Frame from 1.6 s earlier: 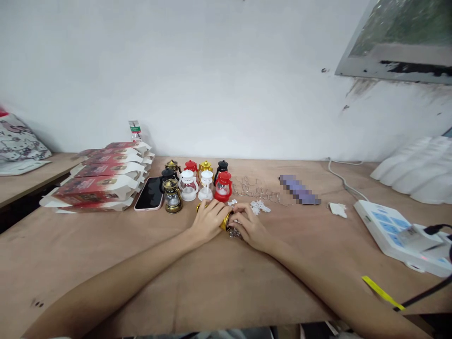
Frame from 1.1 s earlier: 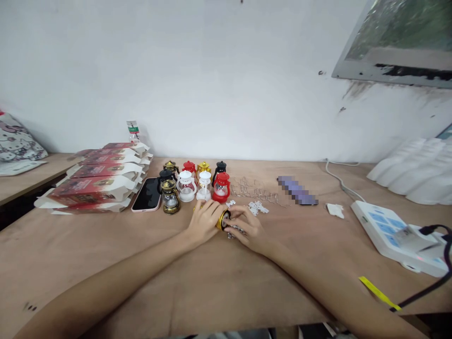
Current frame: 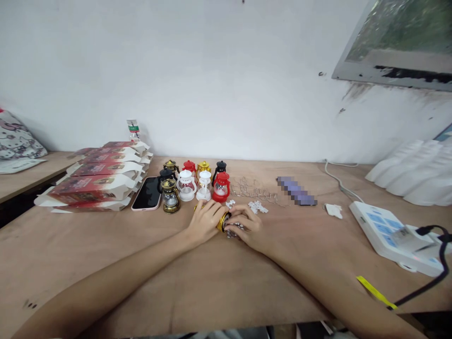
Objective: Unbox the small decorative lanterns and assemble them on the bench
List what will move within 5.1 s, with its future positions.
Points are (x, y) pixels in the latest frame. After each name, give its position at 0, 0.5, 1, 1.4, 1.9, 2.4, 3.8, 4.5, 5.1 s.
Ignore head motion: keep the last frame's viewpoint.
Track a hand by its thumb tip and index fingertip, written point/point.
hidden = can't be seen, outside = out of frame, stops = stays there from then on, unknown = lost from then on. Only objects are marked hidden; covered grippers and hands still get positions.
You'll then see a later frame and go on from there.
left hand: (223, 219)/(225, 213) (221, 218)/(224, 212) (220, 216)/(224, 211) (216, 216)/(222, 211) stops
right hand: (228, 226)/(225, 226) (229, 225)/(224, 224) (229, 223)/(225, 223) (230, 222)/(223, 221) (228, 225)/(224, 225) (231, 222)/(228, 224) (236, 219)/(234, 221) (239, 214)/(235, 215) (222, 245)/(224, 226)

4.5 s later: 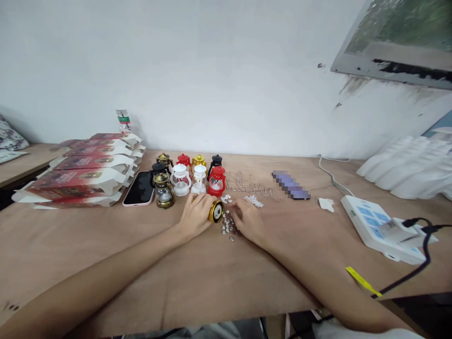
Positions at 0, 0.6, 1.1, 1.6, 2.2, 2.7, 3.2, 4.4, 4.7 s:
right hand: (234, 209)/(229, 210) (216, 240)/(218, 221) (217, 241)/(218, 223) (219, 228)/(221, 224) (216, 230)/(222, 218) (217, 221)/(218, 215) (220, 220)/(221, 220) (219, 220)/(219, 218) (222, 219)/(224, 221)

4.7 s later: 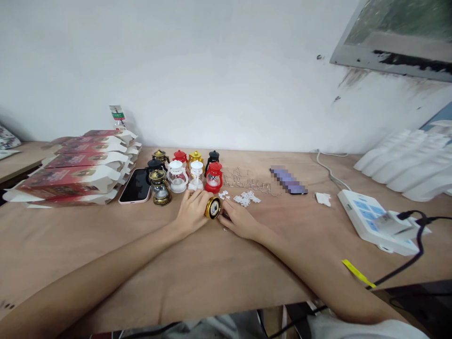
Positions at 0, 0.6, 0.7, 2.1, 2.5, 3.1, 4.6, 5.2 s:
pile of silver button batteries: (225, 216) (226, 219) (227, 220) (231, 223) (230, 225) hidden (228, 223) (227, 221)
right hand: (220, 215)/(221, 217) (216, 223)/(219, 218) (212, 230)/(218, 218) (216, 223)/(230, 208) (216, 225)/(230, 215) (220, 219)/(228, 213) (221, 206)/(226, 213) (213, 231)/(222, 218)

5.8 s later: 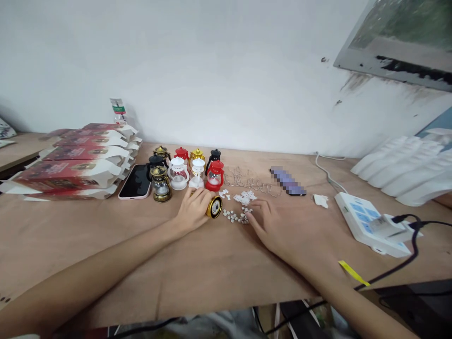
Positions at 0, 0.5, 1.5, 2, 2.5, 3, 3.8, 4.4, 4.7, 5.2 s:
gold miniature lantern: (208, 205) (208, 205) (193, 192) (204, 202) (204, 203) (204, 207) (211, 212) (207, 201) stops
left hand: (208, 206)/(214, 199) (206, 207)/(215, 199) (207, 199)/(217, 197) (209, 206)/(213, 190) (211, 208)/(208, 194) (209, 209)/(210, 197) (220, 213)/(219, 204) (211, 207)/(213, 194) (212, 208)/(214, 196) (212, 207)/(214, 198)
right hand: (248, 214)/(248, 207) (234, 229)/(235, 209) (219, 213)/(222, 216) (224, 216)/(224, 216) (225, 215)/(222, 215) (223, 215)/(219, 211) (224, 220)/(226, 223) (235, 207)/(232, 207) (231, 214)/(228, 215) (229, 215)/(227, 217)

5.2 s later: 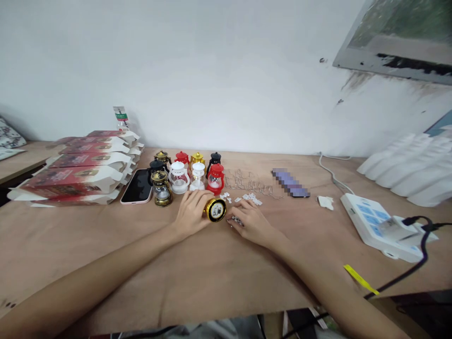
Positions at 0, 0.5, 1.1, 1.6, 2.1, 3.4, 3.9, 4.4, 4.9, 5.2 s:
silver button battery: hidden hidden hidden hidden (231, 221) (221, 222) hidden hidden hidden hidden
left hand: (213, 211)/(215, 201) (214, 211)/(215, 202) (219, 216)/(219, 206) (215, 212)/(215, 201) (216, 214)/(215, 203) (220, 217)/(220, 208) (216, 213)/(222, 211) (213, 210)/(213, 200) stops
right hand: (231, 219)/(229, 220) (230, 216)/(227, 217) (227, 219)/(224, 218) (238, 222)/(233, 223) (235, 220)/(232, 222) (225, 222)/(227, 223) (221, 224)/(226, 213) (249, 196)/(244, 195) (258, 203)/(250, 195) (258, 201)/(250, 197)

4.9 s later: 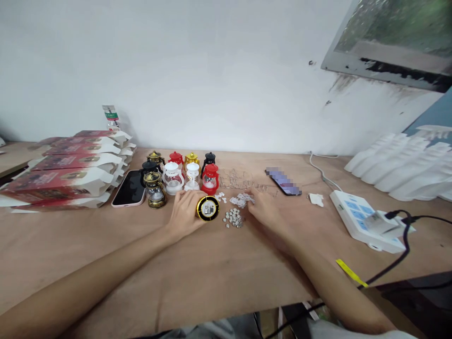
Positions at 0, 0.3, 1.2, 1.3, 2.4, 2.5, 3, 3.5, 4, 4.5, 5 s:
gold miniature lantern: (202, 207) (202, 207) (206, 210) (206, 211) (205, 213) (205, 213) stops
white plastic battery cover: (249, 200) (249, 199) (219, 218) (218, 217) (218, 219) stops
left hand: (211, 212)/(208, 200) (211, 213)/(208, 201) (215, 216)/(211, 206) (214, 216)/(211, 206) (211, 213)/(212, 206) (210, 213)/(212, 206) (212, 216)/(213, 209) stops
right hand: (253, 202)/(244, 195) (252, 201)/(245, 196) (219, 223)/(217, 216) (219, 223)/(217, 220) (224, 217)/(218, 218) (222, 218)/(217, 219) (219, 219)/(217, 218) (220, 219)/(217, 221) (217, 220)/(222, 219) (219, 223)/(219, 212) (220, 222)/(218, 212)

